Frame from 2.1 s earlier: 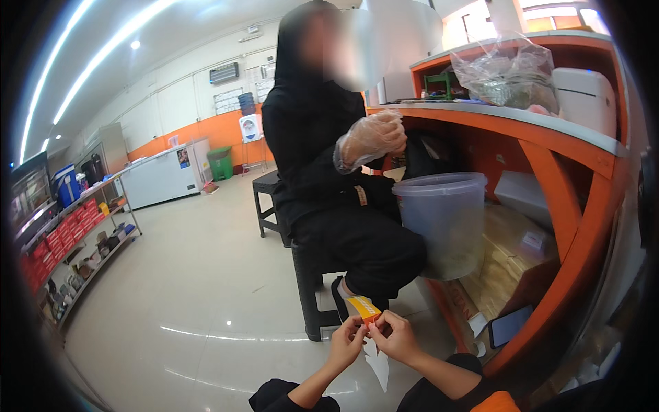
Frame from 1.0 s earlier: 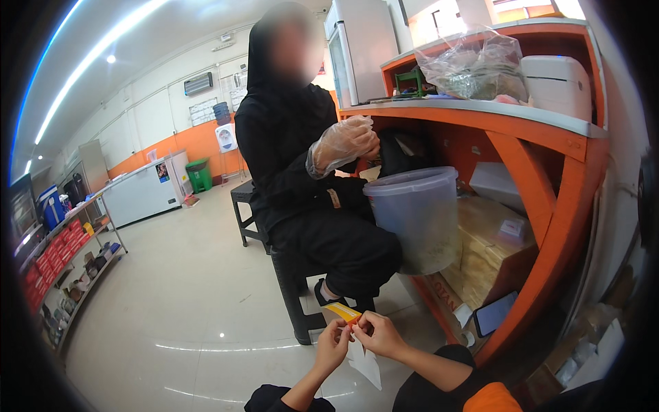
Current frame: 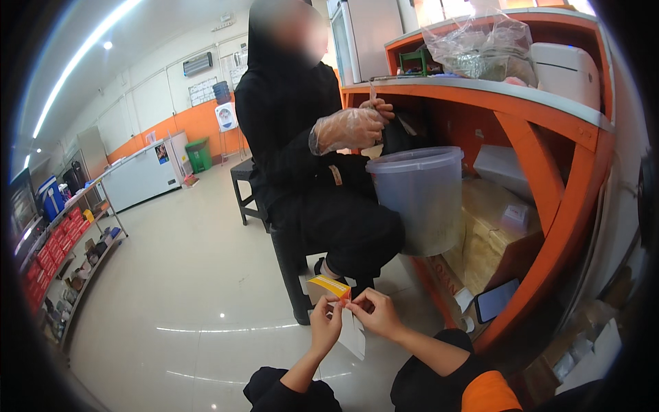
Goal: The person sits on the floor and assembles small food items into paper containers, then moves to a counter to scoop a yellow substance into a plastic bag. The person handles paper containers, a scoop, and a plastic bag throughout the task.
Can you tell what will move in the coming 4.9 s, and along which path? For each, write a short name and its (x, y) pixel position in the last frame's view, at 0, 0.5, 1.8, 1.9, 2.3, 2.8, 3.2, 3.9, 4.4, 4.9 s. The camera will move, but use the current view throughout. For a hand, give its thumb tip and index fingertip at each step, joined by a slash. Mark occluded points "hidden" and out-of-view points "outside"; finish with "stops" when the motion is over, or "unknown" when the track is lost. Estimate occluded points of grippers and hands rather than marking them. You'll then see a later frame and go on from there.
printed paper food box, unfolded: (342, 309) (328, 311) (340, 313) (338, 312) (340, 309) (345, 311) (345, 311) (359, 332) (362, 338) (340, 328)
left hand: (341, 303)/(339, 300) (348, 305)/(347, 302) (357, 306)/(359, 300) (356, 305)/(357, 298) (355, 306)/(353, 296) (353, 306)/(356, 301) (352, 311)/(358, 302) (350, 312)/(345, 294) (358, 321)/(359, 312) (327, 311)/(332, 303)
right hand: (349, 305)/(357, 305) (355, 304)/(361, 303) (363, 306)/(371, 310) (362, 306)/(369, 309) (360, 307)/(367, 309) (359, 307)/(368, 308) (362, 309)/(373, 307) (370, 313)/(377, 309) (364, 321)/(371, 317) (359, 314)/(368, 315)

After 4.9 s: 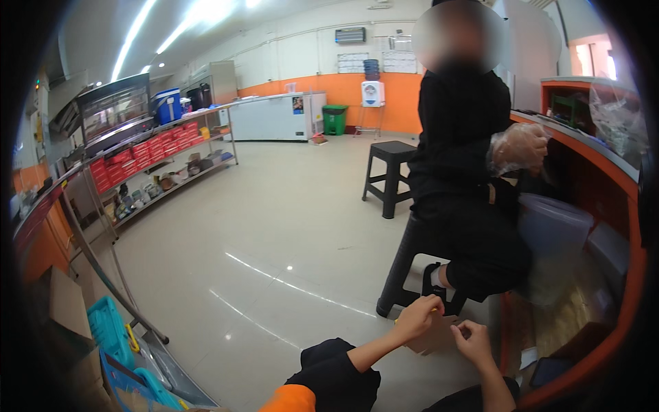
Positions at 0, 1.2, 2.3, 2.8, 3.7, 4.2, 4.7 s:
printed paper food box, unfolded: (432, 334) (480, 330) (474, 327) (479, 318) (479, 325) stops
left hand: (432, 313)/(440, 308) (450, 341)/(468, 322) (444, 324)/(444, 321) (449, 331)/(447, 332) (451, 324)/(455, 325) stops
right hand: (453, 329)/(458, 333) (472, 320)/(451, 327) (458, 329)/(457, 329) stops

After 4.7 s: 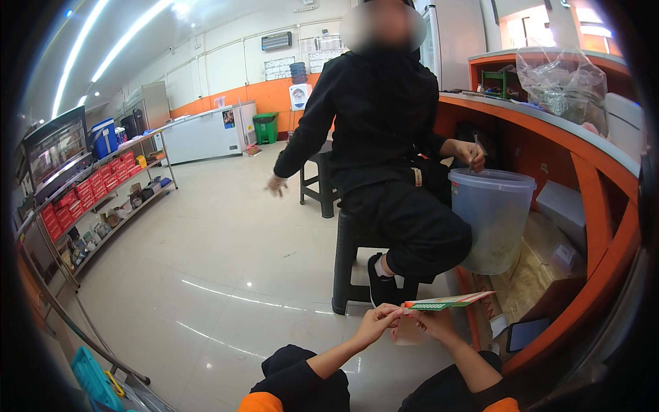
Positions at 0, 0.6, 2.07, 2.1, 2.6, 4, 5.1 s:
printed paper food box, unfolded: (432, 307) (435, 298) (425, 309) (424, 310) (405, 289) (218, 265) (208, 175)
left hand: (399, 310)/(404, 312) (400, 313)/(402, 313) (402, 323)/(395, 321) (401, 324)/(394, 321) (385, 309)/(381, 302) (229, 272)/(229, 275) (202, 161)/(205, 164)
right hand: (411, 312)/(412, 310) (410, 315)/(410, 312) (409, 324)/(406, 318) (408, 324)/(405, 319) (408, 319)/(406, 308) (251, 249)/(233, 238) (241, 193)/(245, 199)

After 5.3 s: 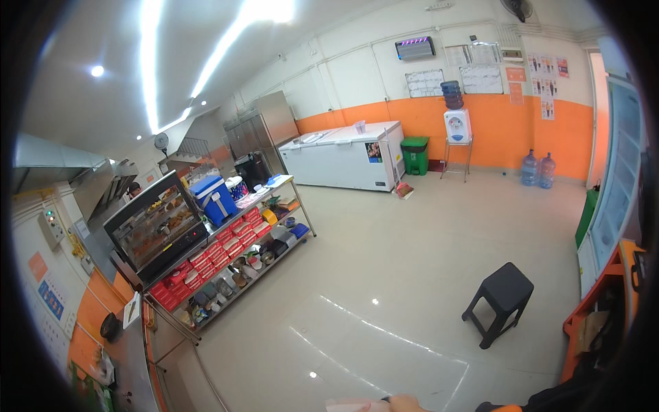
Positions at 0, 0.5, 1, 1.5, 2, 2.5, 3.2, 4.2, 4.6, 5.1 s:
printed paper food box, unfolded: (358, 406) (346, 303) (331, 209) (315, 167) (312, 154) (302, 149) (300, 140) (328, 141) (327, 139) (322, 134)
left hand: (369, 391)/(372, 393) (362, 311)/(364, 313) (340, 220)/(339, 221) (326, 177)/(325, 178) (321, 163)/(319, 165) (308, 158)/(307, 160) (305, 149)/(305, 150) (313, 146)/(313, 144) (311, 145)/(311, 146) (300, 142)/(299, 142)
right hand: (392, 408)/(393, 405) (372, 304)/(375, 304) (347, 219)/(351, 221) (328, 172)/(329, 173) (322, 158)/(322, 159) (311, 152)/(311, 153) (306, 142)/(306, 142) (328, 144)/(329, 146) (327, 142)/(327, 143) (318, 141)/(321, 141)

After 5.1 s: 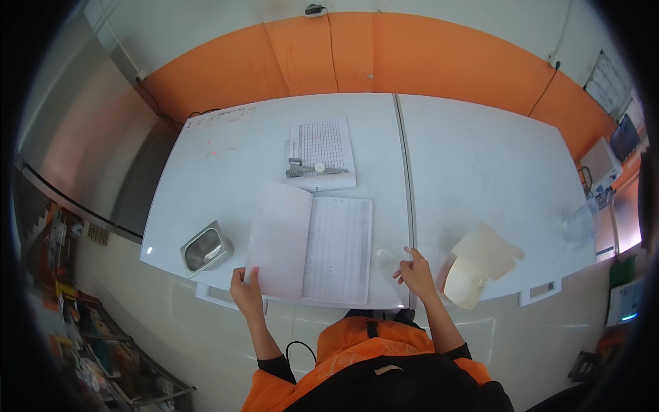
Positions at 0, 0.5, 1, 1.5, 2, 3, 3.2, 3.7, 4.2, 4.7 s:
small clear plastic container: (389, 257) (431, 221) (427, 217) stops
left hand: (255, 272)/(248, 270) (370, 283)/(354, 270) (346, 279)/(342, 281) (279, 264)/(265, 259) (365, 282)/(352, 272) (252, 262)/(243, 256) (257, 258)/(247, 248) (368, 289)/(356, 275) (347, 276)/(336, 276) (279, 269)/(279, 280)
right hand: (403, 260)/(408, 248) (439, 230)/(446, 227) (434, 239)/(443, 238) (465, 285)/(463, 295) (478, 290)/(481, 299) (481, 294)/(484, 300) stops

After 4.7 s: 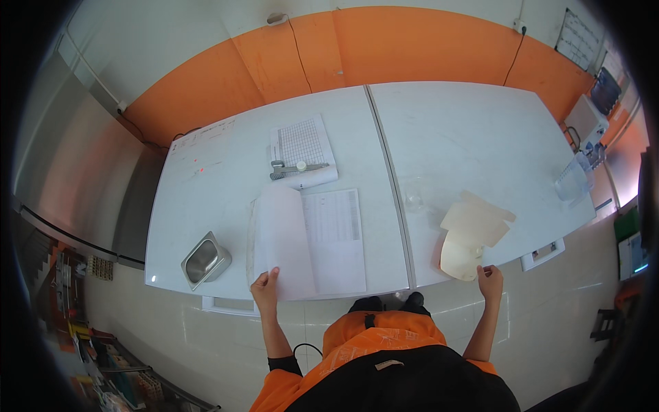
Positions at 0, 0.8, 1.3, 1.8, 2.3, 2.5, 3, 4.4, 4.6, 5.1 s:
printed paper food box, unfolded: (473, 235) (472, 241) (529, 285) (564, 352) (598, 346) hidden hidden hidden hidden hidden
left hand: (276, 269)/(278, 280) (309, 257)/(302, 244) (515, 318)/(521, 306) (546, 367)/(545, 366) (580, 366)/(578, 367) (588, 374)/(585, 375) unknown
right hand: (480, 267)/(484, 272) (475, 264)/(480, 268) (528, 313)/(532, 308) (549, 376)/(548, 375) (589, 365)/(586, 368) unknown

